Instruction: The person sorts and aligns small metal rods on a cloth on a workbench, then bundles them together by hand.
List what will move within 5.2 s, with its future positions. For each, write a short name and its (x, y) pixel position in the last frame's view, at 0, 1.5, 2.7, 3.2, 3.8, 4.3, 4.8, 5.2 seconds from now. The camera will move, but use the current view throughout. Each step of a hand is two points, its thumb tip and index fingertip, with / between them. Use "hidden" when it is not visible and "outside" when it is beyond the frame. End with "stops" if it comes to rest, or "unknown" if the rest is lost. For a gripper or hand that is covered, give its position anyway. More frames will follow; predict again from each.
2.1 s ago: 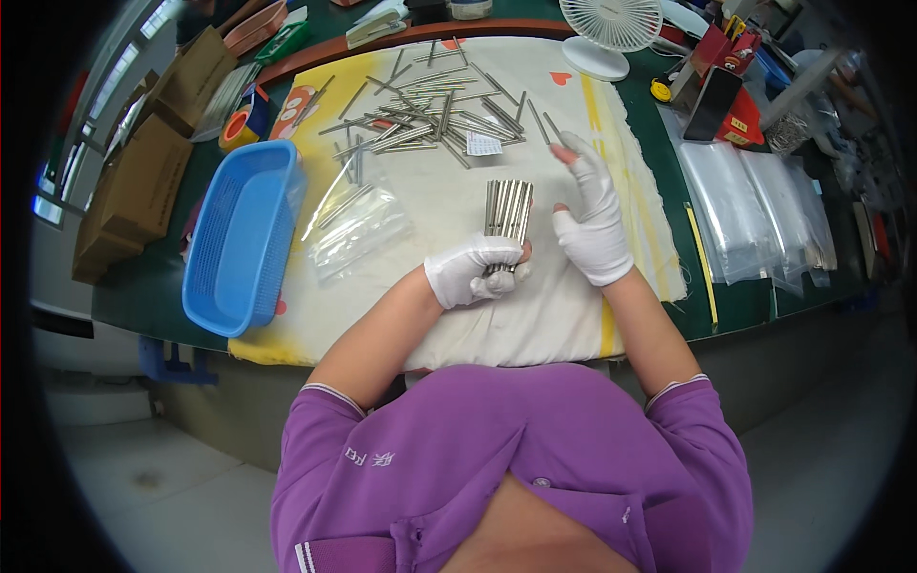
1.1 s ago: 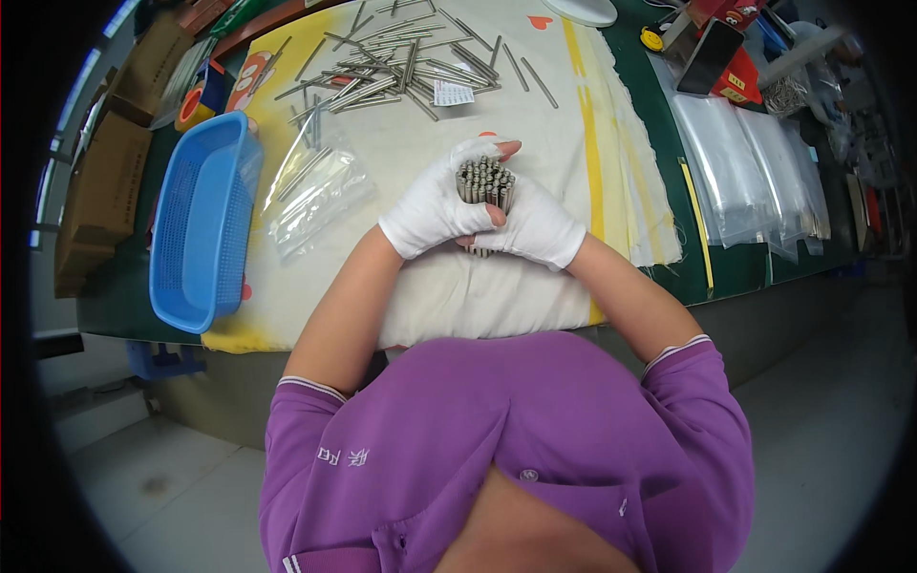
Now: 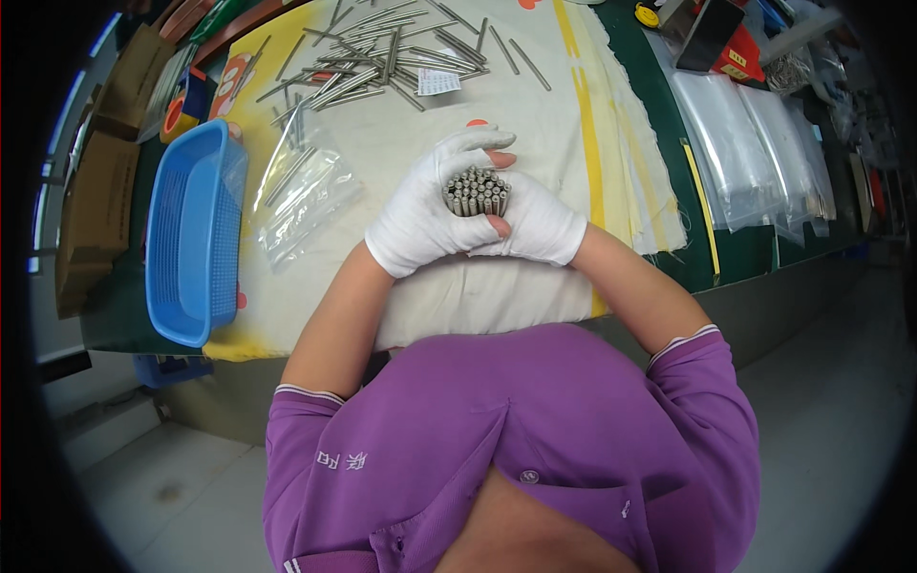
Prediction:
bundle of metal rods: (476, 198) (483, 203) (489, 168) (448, 232) (396, 167) (376, 205) (395, 224) (378, 218)
clear plastic bag: (302, 193) (302, 193) (344, 166) (405, 146) (407, 162) (399, 197) (411, 217) (412, 221)
left hand: (509, 238)/(509, 168) (496, 256)/(502, 134) (372, 231)/(363, 217) (395, 244)/(387, 217) (437, 231)/(435, 194) (464, 268)/(483, 251) (478, 295)/(499, 284) (476, 302)/(491, 294)
right hand: (462, 255)/(441, 207) (453, 254)/(444, 210) (450, 205)/(453, 183) (412, 255)/(402, 243) (403, 147)/(402, 152) (414, 222)/(382, 197) (418, 226)/(402, 206) (423, 223)/(389, 207)

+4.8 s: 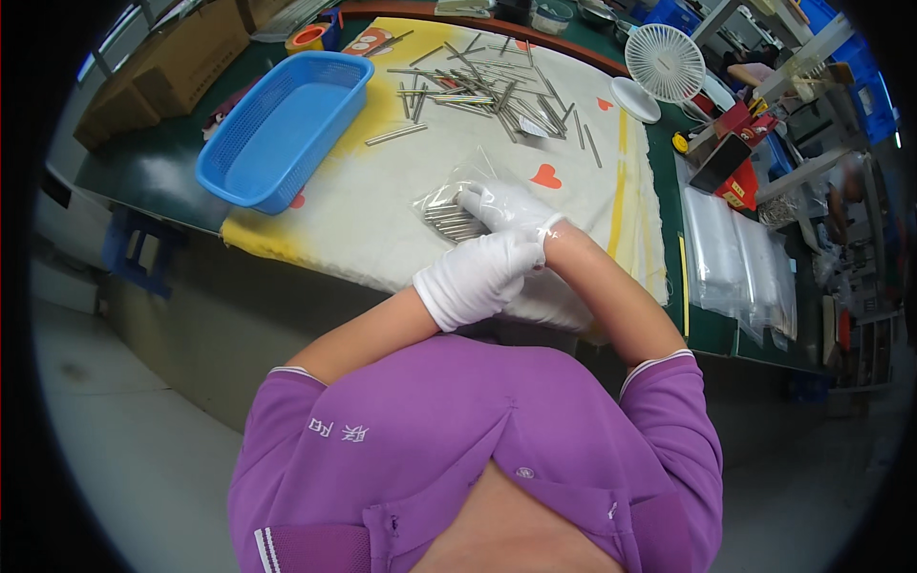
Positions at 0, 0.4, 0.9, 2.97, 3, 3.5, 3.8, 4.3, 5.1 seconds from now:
bundle of metal rods: (451, 215) (451, 198) (457, 198) (308, 180) stops
clear plastic bag: (476, 209) (481, 209) (486, 213) (282, 131) stops
bundle of metal rods: hidden hidden hidden (468, 92) (467, 92) (457, 90) (456, 91) (492, 48) (482, 151)
left hand: (518, 272)/(543, 262) (515, 277)/(533, 270) (509, 287)/(504, 281) (406, 135)/(402, 122) (407, 135)/(405, 122) (407, 133)/(421, 119) (408, 131)/(402, 126) (418, 135)/(408, 137) (468, 134)/(484, 127)
right hand: (474, 221)/(466, 203) (487, 214)/(471, 190) (499, 223)/(497, 211) (463, 114)/(469, 88) (463, 113)/(470, 90) (464, 101)/(464, 92) (467, 102)/(460, 95) (487, 63)/(496, 52) (453, 163)/(466, 139)

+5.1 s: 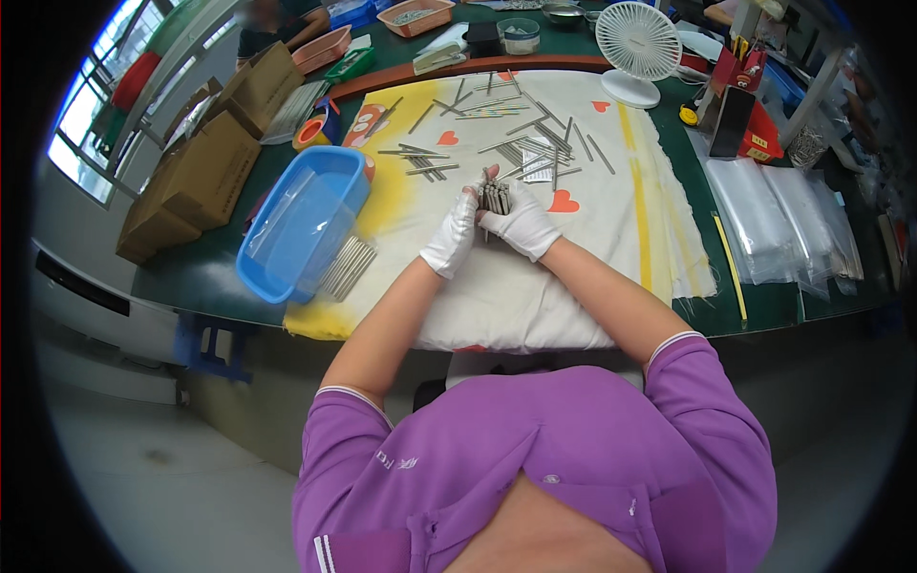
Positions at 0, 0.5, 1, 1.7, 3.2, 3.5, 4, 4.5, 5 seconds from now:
bundle of metal rods: (494, 198) (492, 196) (493, 191) (483, 194) (454, 174) (454, 176) (472, 179) (471, 181) (471, 190)
left hand: (474, 187)/(490, 173) (406, 170)/(419, 158) (438, 142)/(438, 134) (508, 202)/(495, 173) (476, 167)/(465, 168) (477, 169)/(465, 168) (489, 187)/(477, 164) (496, 190)/(479, 155) (495, 197)/(478, 173)
right hand: (471, 217)/(476, 190) (466, 205)/(469, 201) (466, 200)/(472, 194) (463, 215)/(461, 185) (506, 142)/(506, 142) (491, 140)/(490, 136) (480, 179)/(481, 173) (479, 195)/(477, 170) (459, 197)/(465, 144)

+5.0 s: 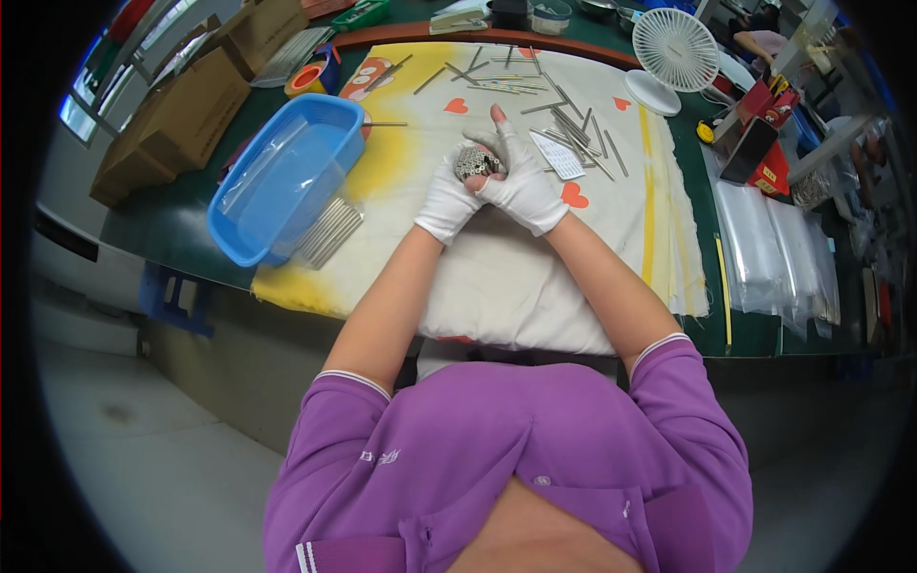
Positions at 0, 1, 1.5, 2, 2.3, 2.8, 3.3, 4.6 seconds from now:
bundle of metal rods: (477, 165) (489, 174) (489, 180) (490, 169) (493, 167) (473, 216) (483, 159) (465, 190)
left hand: (500, 177)/(486, 148) (508, 192)/(498, 162) (502, 189)/(493, 159) (509, 190)/(499, 157) (511, 195)/(500, 159) (493, 191)/(497, 192) (506, 183)/(484, 128) (484, 219)/(498, 160)
right hand: (466, 172)/(480, 115) (469, 196)/(462, 147) (471, 202)/(462, 151) (461, 186)/(464, 153) (463, 187)/(463, 149) (478, 180)/(456, 157) (468, 191)/(467, 167) (445, 230)/(441, 195)

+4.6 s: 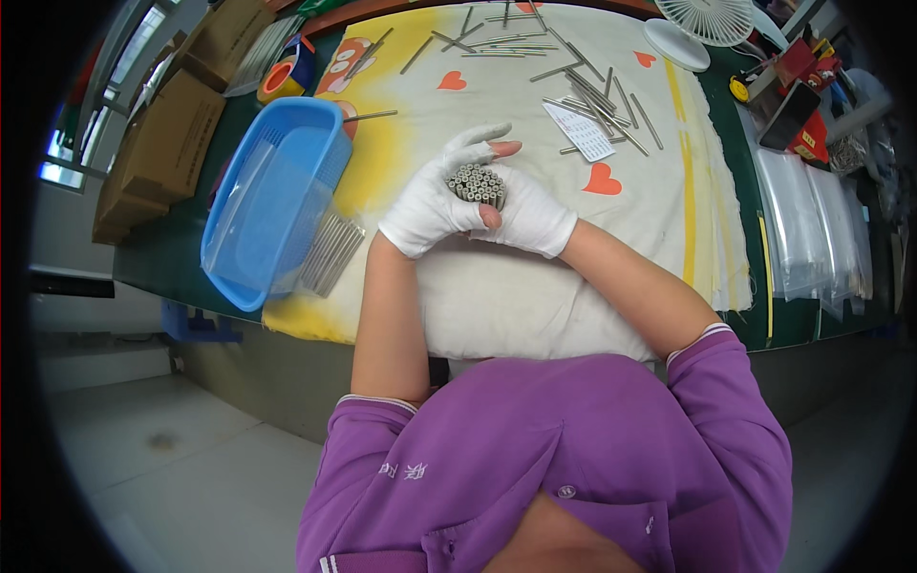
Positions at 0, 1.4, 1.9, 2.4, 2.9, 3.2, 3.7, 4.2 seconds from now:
bundle of metal rods: (476, 188) (485, 230) (490, 250) (510, 231) (518, 237) (518, 241) (524, 237) (510, 233)
white and yellow cloth with hearts: (509, 165) (509, 165) (509, 165) (509, 165) (509, 165) (508, 180) (517, 184) (501, 192)
left hand: (503, 232)/(511, 148) (388, 252)/(389, 219) (394, 251)/(397, 226) (423, 272)/(416, 231) (471, 263)/(448, 196) (566, 355)/(576, 290) (499, 267)/(498, 217) (438, 248)/(426, 247)
right hand: (459, 233)/(450, 191) (528, 280)/(495, 218) (431, 241)/(396, 201) (590, 243)/(583, 181) (666, 290)/(664, 239) (691, 291)/(708, 261) (683, 303)/(699, 301) (703, 291)/(713, 273)

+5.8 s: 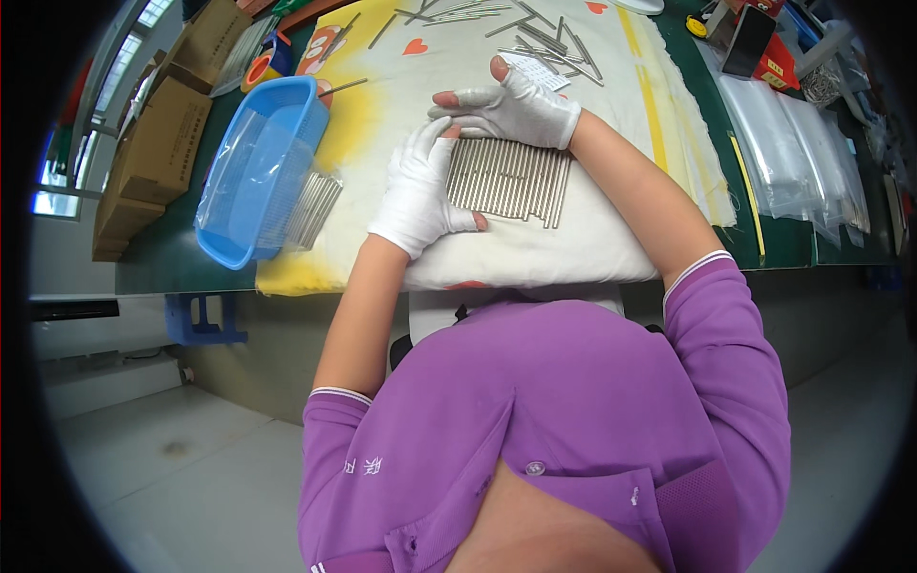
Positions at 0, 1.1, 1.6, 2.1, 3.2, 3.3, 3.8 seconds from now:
bundle of metal rods: (502, 179) (472, 182) (448, 189) (430, 198) (457, 189) (471, 187) (486, 185)
left hand: (484, 226)/(459, 127) (406, 213)/(397, 194) (324, 223)/(330, 219) (330, 227)/(331, 227) (315, 218)/(322, 215) stops
right hand: (500, 44)/(433, 103) (547, 183)/(504, 161) (487, 202)/(445, 166) (407, 182)/(371, 153) (523, 196)/(474, 179) (546, 202)/(497, 183) (582, 219)/(539, 182)

